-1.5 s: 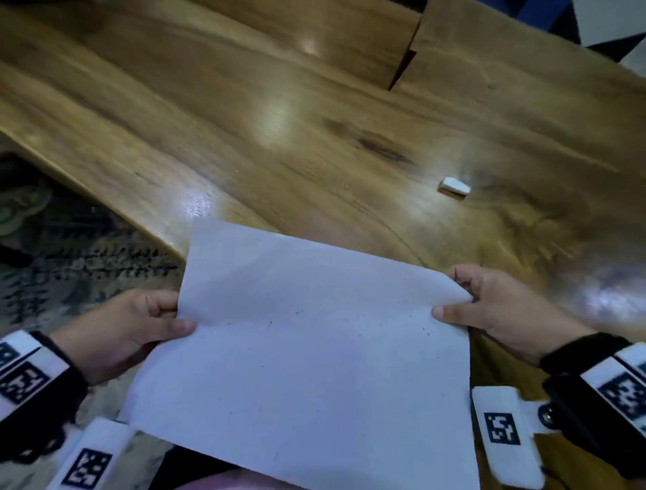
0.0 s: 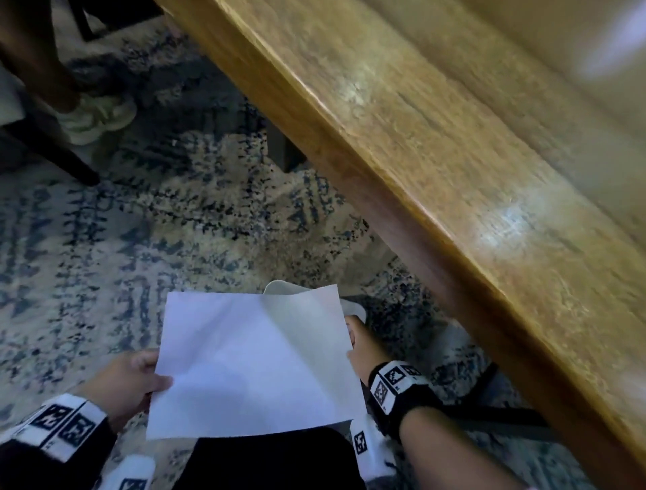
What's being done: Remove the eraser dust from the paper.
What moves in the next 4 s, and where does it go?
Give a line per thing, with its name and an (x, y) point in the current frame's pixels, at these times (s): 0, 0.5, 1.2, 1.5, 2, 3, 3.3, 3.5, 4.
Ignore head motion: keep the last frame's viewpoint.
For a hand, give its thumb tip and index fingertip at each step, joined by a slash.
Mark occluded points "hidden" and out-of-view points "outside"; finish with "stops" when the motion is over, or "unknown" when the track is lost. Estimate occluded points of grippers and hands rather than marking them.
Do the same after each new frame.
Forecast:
white sheet of paper: (254, 364) (260, 356) (271, 353) (271, 349) (265, 358) (273, 345) (271, 344) (271, 347) (266, 344)
left hand: (168, 384)/(188, 369) (197, 391)/(216, 372) (233, 383)/(249, 359) (242, 380)/(253, 358) (227, 384)/(250, 362) (240, 368)/(251, 354) (239, 369)/(267, 342) (231, 376)/(262, 350) (232, 369)/(257, 353)
right hand: (350, 349)/(332, 327) (328, 338)/(317, 307) (262, 359)/(262, 335) (254, 351)/(255, 322) (278, 343)/(285, 334) (294, 349)/(301, 346) (270, 322)/(273, 303) (308, 339)/(312, 344) (295, 361)/(297, 352)

